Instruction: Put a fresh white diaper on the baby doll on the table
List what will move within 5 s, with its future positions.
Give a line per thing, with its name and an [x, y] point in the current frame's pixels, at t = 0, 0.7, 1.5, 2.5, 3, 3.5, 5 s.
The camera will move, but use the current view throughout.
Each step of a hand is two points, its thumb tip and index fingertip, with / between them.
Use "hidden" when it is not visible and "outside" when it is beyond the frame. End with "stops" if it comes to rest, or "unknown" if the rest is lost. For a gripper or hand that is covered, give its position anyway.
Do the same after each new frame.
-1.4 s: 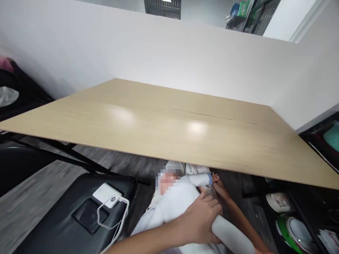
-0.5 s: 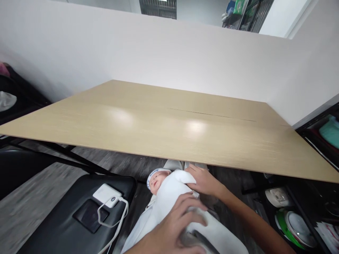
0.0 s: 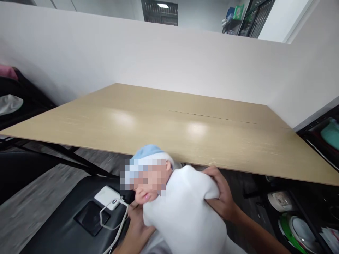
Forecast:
baby doll in white outfit: [185, 215] [205, 174] [200, 140] [199, 114] stops
left hand: [156, 214]/[148, 201] [177, 159]/[177, 147] [181, 131]/[177, 126] [178, 110]/[178, 105] [174, 112]/[173, 106] [173, 114]/[172, 108] [174, 115]/[172, 109]
right hand: [203, 192]/[202, 175] [232, 165]/[230, 155] [220, 138]/[219, 132] [217, 116]/[219, 110] [219, 119]/[224, 112] [221, 120]/[223, 116] [225, 120]/[228, 118]

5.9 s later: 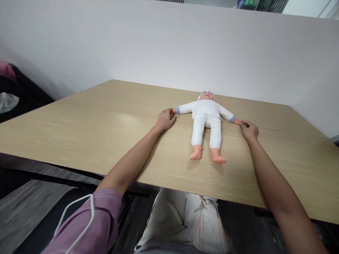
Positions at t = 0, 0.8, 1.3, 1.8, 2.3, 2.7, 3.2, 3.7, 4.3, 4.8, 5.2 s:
white diaper: [207, 222] [207, 222] [207, 222] [207, 222] [207, 222] [207, 222] [207, 222] [206, 222] [217, 241] [207, 214] [203, 201]
left hand: [175, 117]/[173, 111] [175, 117]/[173, 111] [175, 117]/[173, 111] [175, 117]/[173, 111] [175, 117]/[173, 111] [175, 116]/[173, 109] [197, 232]/[195, 231] unknown
right hand: [240, 123]/[241, 122] [240, 122]/[241, 121] [241, 123]/[241, 121] [240, 125]/[239, 122] [240, 125]/[240, 122] [237, 127]/[241, 121] [234, 230]/[232, 227] [209, 215]/[208, 208] outside/[217, 227] [228, 237]/[234, 218] [201, 196]/[197, 177]

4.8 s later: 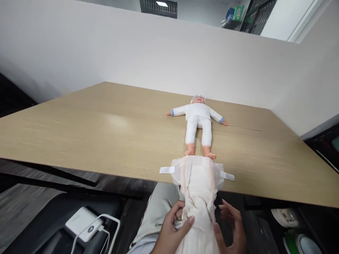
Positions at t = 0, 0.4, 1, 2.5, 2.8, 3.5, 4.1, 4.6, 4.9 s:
baby doll in white outfit: [199, 117] [199, 117] [199, 117] [193, 102] [193, 102] [196, 113] [195, 113] [194, 112] [195, 108]
white diaper: [198, 201] [194, 192] [192, 183] hidden [192, 140] stops
left hand: [193, 216]/[190, 215] [191, 224]/[189, 216] [190, 151]/[210, 148] [208, 117]/[214, 110] [207, 125]/[213, 117] [178, 144]/[188, 135] [175, 144]/[188, 136] [180, 140]/[187, 137] [185, 147]/[188, 139]
right hand: [216, 221]/[222, 205] [193, 188]/[189, 171] [187, 185]/[185, 166] unknown

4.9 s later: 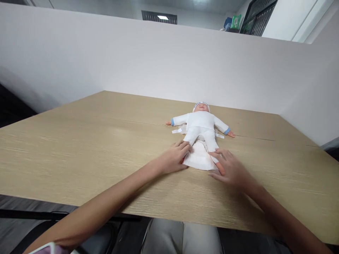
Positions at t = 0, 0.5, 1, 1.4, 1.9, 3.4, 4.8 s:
white diaper: [200, 154] [202, 138] [200, 134] [201, 144] [201, 149] [200, 148] [199, 148]
left hand: [190, 165]/[192, 155] [195, 130]/[195, 130] [197, 121]/[192, 127] [191, 123]/[188, 124] [222, 141]/[217, 134] [215, 145]/[218, 127] [193, 129]/[189, 135]
right hand: [210, 170]/[209, 154] [216, 135]/[212, 137] unknown

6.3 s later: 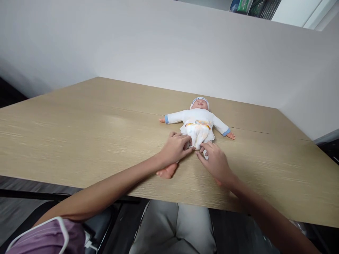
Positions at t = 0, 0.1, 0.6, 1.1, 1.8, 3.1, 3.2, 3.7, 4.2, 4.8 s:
baby doll in white outfit: [199, 126] [199, 126] [199, 126] [199, 126] [199, 126] [199, 126] [199, 126] [199, 126] [209, 133] outside
white diaper: [198, 134] [198, 135] [198, 134] [197, 135] [198, 137] [199, 137] [198, 137] [197, 138] [206, 146] outside
left hand: [196, 149]/[188, 149] [195, 148]/[189, 149] [193, 147]/[191, 147] [193, 145]/[184, 141] [194, 140]/[190, 144] [190, 138]/[193, 123] [192, 139]/[197, 125] [182, 119]/[181, 112] [186, 123]/[178, 117] outside
right hand: [198, 153]/[199, 152] [198, 153]/[199, 151] [197, 153]/[198, 148] [201, 146]/[208, 143] [202, 146]/[204, 147] [208, 139]/[209, 126] [207, 139]/[206, 127] [215, 126]/[219, 119] [220, 128]/[219, 125] outside/[223, 226]

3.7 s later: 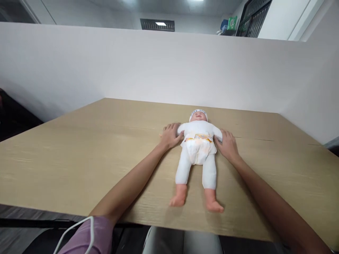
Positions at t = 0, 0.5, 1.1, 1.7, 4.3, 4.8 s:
baby doll in white outfit: [199, 139] [206, 147] outside outside outside outside
white diaper: [199, 150] [208, 158] outside outside [201, 236] [201, 236]
left hand: [183, 131]/[181, 125] [186, 137]/[178, 131] outside outside outside outside
right hand: [216, 136]/[220, 128] [221, 138]/[220, 135] outside outside outside unknown

